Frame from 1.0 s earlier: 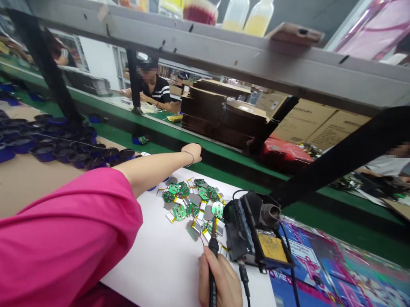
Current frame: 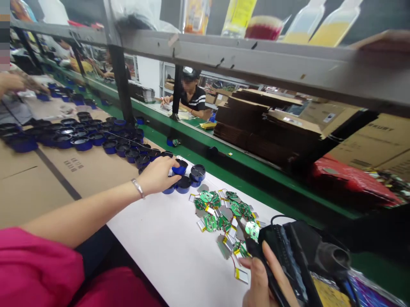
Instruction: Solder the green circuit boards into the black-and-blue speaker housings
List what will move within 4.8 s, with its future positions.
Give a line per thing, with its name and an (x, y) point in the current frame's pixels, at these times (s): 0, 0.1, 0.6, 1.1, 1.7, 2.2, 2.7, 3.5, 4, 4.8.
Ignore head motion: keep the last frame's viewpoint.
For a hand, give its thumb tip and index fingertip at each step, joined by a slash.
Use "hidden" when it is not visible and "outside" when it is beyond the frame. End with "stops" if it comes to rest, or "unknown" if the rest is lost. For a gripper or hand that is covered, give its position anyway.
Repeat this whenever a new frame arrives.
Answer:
black soldering iron: (268, 273) (271, 254) (243, 242) (251, 245) (268, 230) (255, 234) (251, 229) (287, 262) (287, 288) (267, 306)
black-and-blue speaker housing with circuit board: (213, 153) (213, 153) (214, 145) (205, 151) (194, 153) stops
black-and-blue speaker housing: (168, 188) (168, 188) (168, 188) (168, 188) (153, 179) (167, 184) (168, 194) (206, 254) stops
round green circuit board: hidden hidden hidden hidden hidden hidden hidden (206, 198) (214, 200) (234, 238)
left hand: (180, 175)/(178, 168) (197, 162)/(197, 156) (217, 154)/(216, 149) (216, 148)/(214, 143) (168, 193)/(168, 173) (170, 191)/(169, 173) (169, 202)/(170, 179) (206, 213)/(209, 210) (208, 201)/(207, 202) (217, 233)/(205, 224)
right hand: (255, 250)/(261, 237) (254, 233)/(263, 223) (236, 235)/(239, 225) (243, 232)/(249, 223) (253, 208)/(251, 208) (243, 211)/(239, 209) (241, 209)/(238, 208) (273, 234)/(275, 229) (269, 250)/(269, 239) (237, 257)/(253, 248)

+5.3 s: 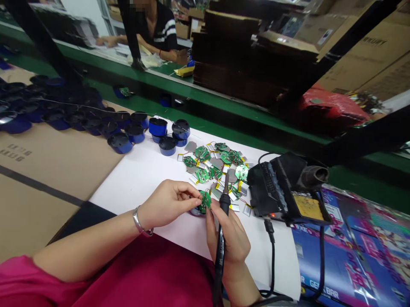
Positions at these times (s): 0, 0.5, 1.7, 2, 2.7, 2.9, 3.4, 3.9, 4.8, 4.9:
black soldering iron: (222, 235) (239, 231) (241, 230) (243, 232) (252, 235) (278, 240) (252, 264) (246, 259) (240, 263) (239, 264)
left hand: (202, 201)/(203, 200) (208, 205)/(210, 206) (208, 207)/(211, 210) (207, 205)/(210, 210) (203, 201)/(202, 207) (199, 203)/(200, 209) stops
right hand: (209, 214)/(212, 203) (215, 206)/(220, 196) (216, 207)/(223, 196) (218, 206)/(225, 197) (227, 211)/(237, 196) (260, 225)/(265, 207) (239, 254)/(247, 254) (234, 252)/(241, 250) (226, 252)/(232, 252) (223, 254)/(229, 255)

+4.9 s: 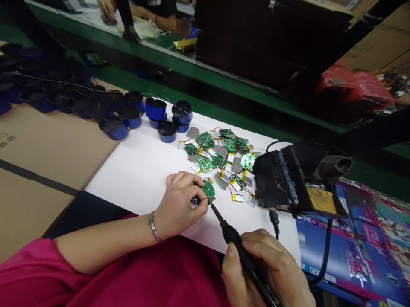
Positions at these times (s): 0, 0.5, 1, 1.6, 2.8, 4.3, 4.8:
black soldering iron: (245, 258) (270, 238) (233, 227) (234, 233) (276, 228) (269, 241) (260, 252)
left hand: (202, 196)/(203, 203) (202, 196)/(204, 203) (203, 196)/(205, 202) (200, 198)/(203, 203) (194, 200)/(196, 204) stops
right hand: (227, 247)/(235, 250) (249, 218)/(262, 207) (217, 201)/(216, 195) (214, 206)/(216, 199) (255, 215)/(265, 196) (247, 222)/(252, 226) (238, 229)/(243, 233)

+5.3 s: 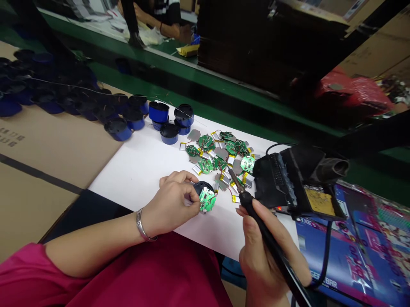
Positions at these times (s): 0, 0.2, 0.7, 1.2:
black soldering iron: (266, 236) (242, 236) (231, 235) (230, 229)
right hand: (245, 220)/(256, 206) (225, 214)/(229, 202) (218, 215)/(219, 204) (219, 217)/(221, 204)

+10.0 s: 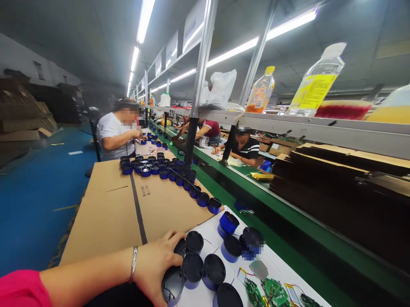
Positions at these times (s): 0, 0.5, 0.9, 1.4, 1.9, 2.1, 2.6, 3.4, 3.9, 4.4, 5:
black-and-blue speaker housing: (172, 284) (172, 291) outside outside outside stops
left hand: outside/(179, 274) outside/(182, 281) outside/(187, 292) outside outside outside outside outside outside outside outside

